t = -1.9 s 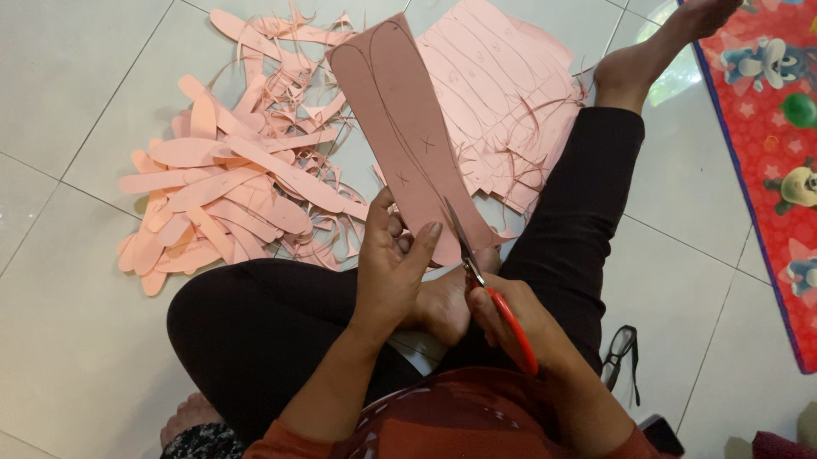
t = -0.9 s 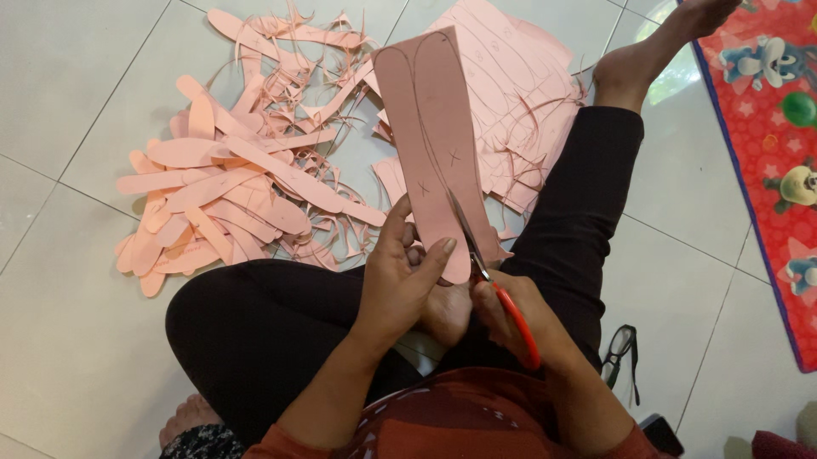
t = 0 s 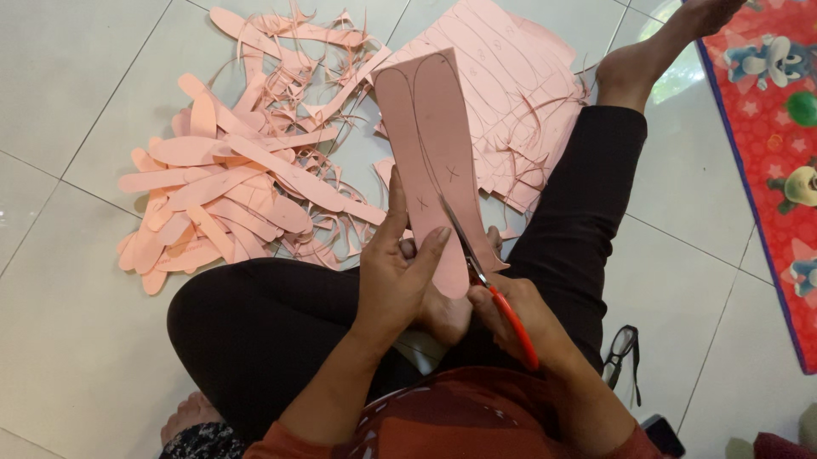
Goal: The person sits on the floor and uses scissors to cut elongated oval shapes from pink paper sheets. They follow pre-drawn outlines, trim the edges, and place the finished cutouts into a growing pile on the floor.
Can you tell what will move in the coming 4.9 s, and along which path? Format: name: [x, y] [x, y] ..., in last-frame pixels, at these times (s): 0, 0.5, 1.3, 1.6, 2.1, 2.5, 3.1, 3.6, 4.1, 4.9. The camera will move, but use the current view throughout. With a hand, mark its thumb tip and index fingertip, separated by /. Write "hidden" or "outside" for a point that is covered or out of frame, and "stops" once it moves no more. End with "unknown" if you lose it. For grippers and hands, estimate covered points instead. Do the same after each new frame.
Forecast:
red-handled scissors: [483, 280] [484, 289] [486, 284] [482, 283] [483, 285] [488, 296] [494, 312] [462, 241] stops
pink paper oval cutout: [419, 187] [410, 184] [439, 213] [428, 213] [446, 245] [446, 245] [447, 253] [455, 266] [459, 267] [465, 285]
pink paper strip with outline: [453, 168] [440, 171] [478, 195] [465, 192] [478, 207] [477, 207] [469, 209] [479, 215] [479, 214] [484, 225]
left hand: [442, 235]/[398, 170] [416, 216]/[387, 166] [444, 242]/[428, 193] [432, 226]/[413, 183] [444, 238]/[430, 195] [445, 240]/[430, 197] [435, 228]/[405, 175] [445, 238]/[416, 189] [447, 233]/[426, 187] [449, 234]/[432, 192]
right hand: [474, 289]/[483, 314] [486, 298]/[471, 318] [476, 284]/[479, 317] [473, 287]/[475, 317] [468, 296]/[452, 285] [463, 303]/[455, 294] [457, 305]/[451, 285] [457, 305]/[451, 270] [464, 300]/[460, 269] [463, 301]/[457, 294]

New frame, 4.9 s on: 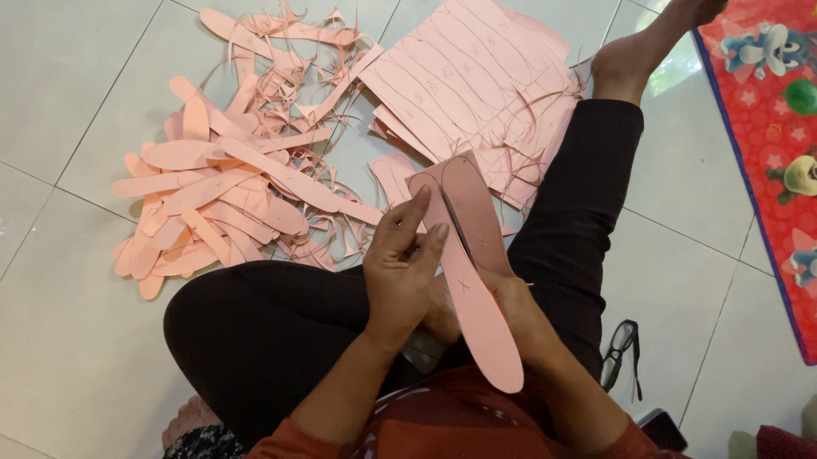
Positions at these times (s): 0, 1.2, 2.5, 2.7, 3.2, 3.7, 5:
red-handled scissors: [462, 240] [486, 271] [492, 273] [494, 272] [498, 281] [499, 282] [491, 272]
pink paper oval cutout: [462, 283] [470, 306] [449, 327] [447, 330] [428, 333] [388, 324] [361, 261]
pink paper strip with outline: [480, 223] [492, 224] [503, 233] [505, 236] [507, 248] hidden hidden
left hand: [445, 233]/[427, 191] [460, 249]/[447, 206] [458, 271]/[457, 219] [460, 275]/[464, 227] [450, 282]/[459, 235] [424, 266]/[441, 237] [443, 235]/[446, 203]
right hand: [461, 299]/[455, 292] [465, 296]/[462, 286] [487, 278]/[476, 300] [490, 281]/[474, 294] [492, 287]/[481, 300] [496, 291]/[500, 316] [494, 278]/[469, 298]

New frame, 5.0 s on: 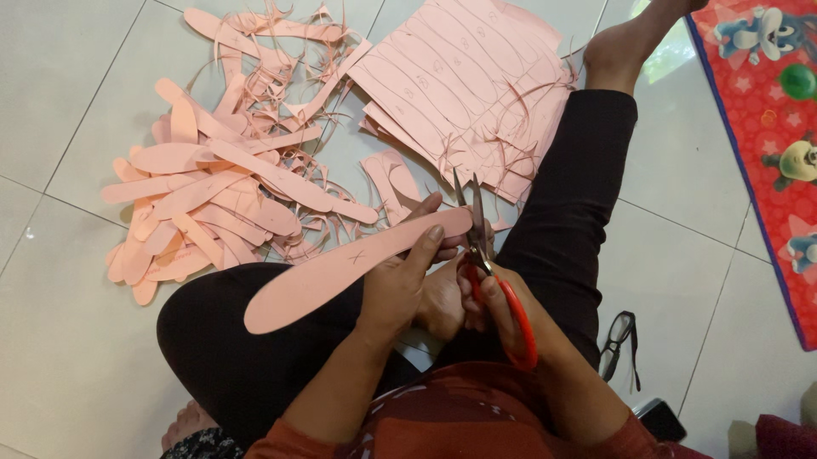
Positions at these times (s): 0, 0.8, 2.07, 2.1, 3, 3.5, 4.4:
red-handled scissors: [486, 268] [478, 275] [477, 290] [477, 289] [426, 236] [479, 231] [470, 286]
pink paper oval cutout: [354, 261] [334, 249] [321, 200] [321, 200] [313, 181] [244, 224] [244, 224]
pink paper strip with outline: hidden hidden hidden hidden hidden [406, 201] [395, 186]
left hand: [436, 232]/[439, 200] [447, 233]/[436, 193] [426, 252]/[425, 202] [425, 253]/[422, 198] [415, 232]/[403, 186] [409, 204]/[380, 174] [409, 225]/[404, 186]
right hand: [489, 274]/[465, 294] [480, 286]/[451, 291] [470, 304]/[479, 315] [470, 304]/[479, 316] [431, 269]/[450, 251] [446, 263]/[462, 251] [469, 319]/[452, 291]

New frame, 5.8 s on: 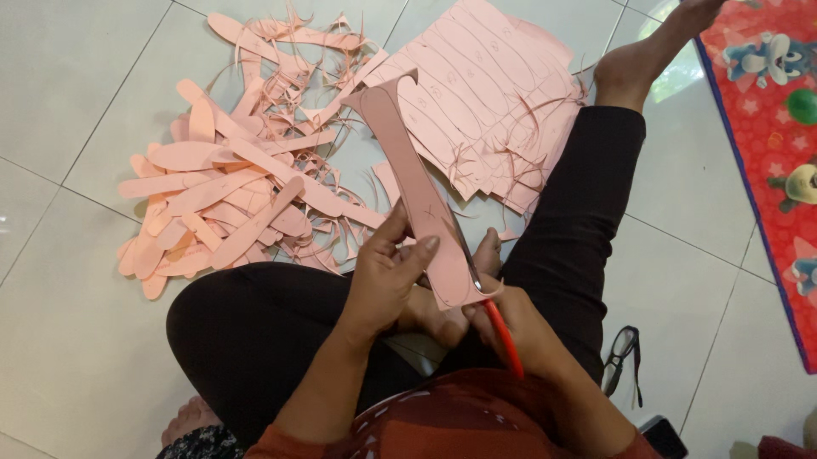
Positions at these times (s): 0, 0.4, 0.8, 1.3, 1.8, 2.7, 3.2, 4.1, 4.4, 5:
red-handled scissors: [484, 296] [487, 293] [486, 292] [481, 291] [463, 289] [542, 223] [438, 254] [433, 273] [437, 264] [433, 288]
pink paper strip with outline: [419, 198] [424, 200] [422, 200] [416, 199] [402, 204] [357, 213] [366, 201] [365, 197] [385, 204] [333, 209]
left hand: [435, 239]/[424, 190] [438, 247]/[433, 201] [437, 243]/[432, 197] [421, 229]/[395, 177] [405, 221]/[377, 176] [360, 202]/[357, 183] [374, 204]/[362, 183] [371, 207]/[356, 187] [390, 215]/[377, 191] [336, 214]/[323, 201]
right hand: [469, 307]/[449, 288] [470, 304]/[449, 271] [476, 300]/[463, 297] [468, 302]/[455, 287] [447, 301]/[447, 307] [550, 168]/[524, 197] [427, 264]/[427, 278] [433, 293]/[424, 291] [430, 288]/[421, 269] [415, 288]/[419, 304]

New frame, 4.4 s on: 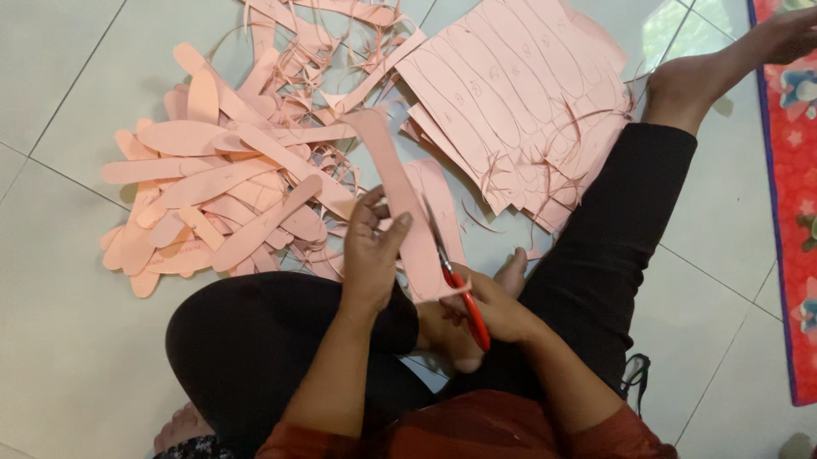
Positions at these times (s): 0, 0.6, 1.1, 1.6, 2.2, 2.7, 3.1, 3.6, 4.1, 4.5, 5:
red-handled scissors: [449, 270] [442, 294] [498, 215] [419, 222] [379, 357] [371, 352] [443, 299] [445, 304] [465, 319] [480, 327] [486, 326]
pink paper strip with outline: [403, 207] [344, 205] [388, 200] [368, 196] [346, 183] [350, 196] [341, 198] [372, 207] [392, 218] [418, 241] [427, 241]
left hand: [409, 219]/[395, 191] [349, 213]/[333, 194] [392, 208]/[383, 180] [372, 196]/[356, 170] [349, 174]/[329, 148] [352, 173]/[333, 147] [350, 185]/[338, 154] [380, 229]/[356, 186] [400, 241]/[374, 195] [430, 273]/[400, 218] [438, 270]/[406, 214]
right hand: [442, 297]/[431, 272] [424, 293]/[425, 307] [481, 199]/[469, 221] [394, 234]/[395, 235] [354, 397]/[368, 393] [342, 390]/[360, 370] [429, 314]/[428, 323] [433, 322]/[428, 326] [452, 355]/[435, 319] [457, 372]/[433, 300] [455, 372]/[453, 328]

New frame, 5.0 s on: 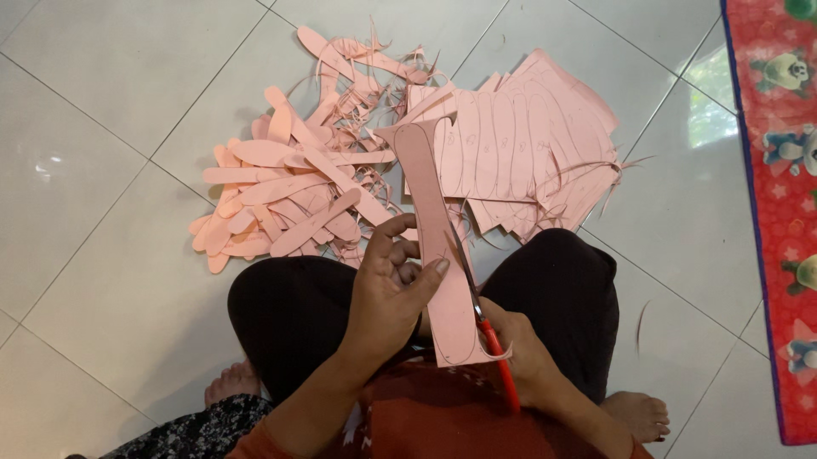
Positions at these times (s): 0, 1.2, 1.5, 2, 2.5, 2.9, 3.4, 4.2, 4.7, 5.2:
red-handled scissors: [481, 319] [483, 323] [480, 322] [483, 342] [475, 328] [473, 329] [472, 322] [471, 309] [466, 293] [470, 285]
pink paper strip with outline: [438, 242] [448, 282] [447, 281] [439, 293] [446, 313] [444, 312] [442, 315] [457, 336] [453, 321] [463, 328]
left hand: [444, 264]/[424, 221] [440, 274]/[430, 231] [438, 270]/[427, 228] [420, 250]/[404, 210] [430, 268]/[417, 231] [426, 264]/[414, 224] [403, 240]/[388, 204] [427, 255]/[417, 224] [429, 232]/[422, 227] [441, 236]/[433, 234]
right hand: [452, 352]/[455, 319] [456, 332]/[448, 281] [456, 334]/[449, 308] [448, 343]/[442, 313] [442, 331]/[437, 305] [440, 334]/[438, 315] [444, 334]/[439, 315] [441, 340]/[432, 294] [444, 311]/[444, 289] [433, 308]/[435, 261]

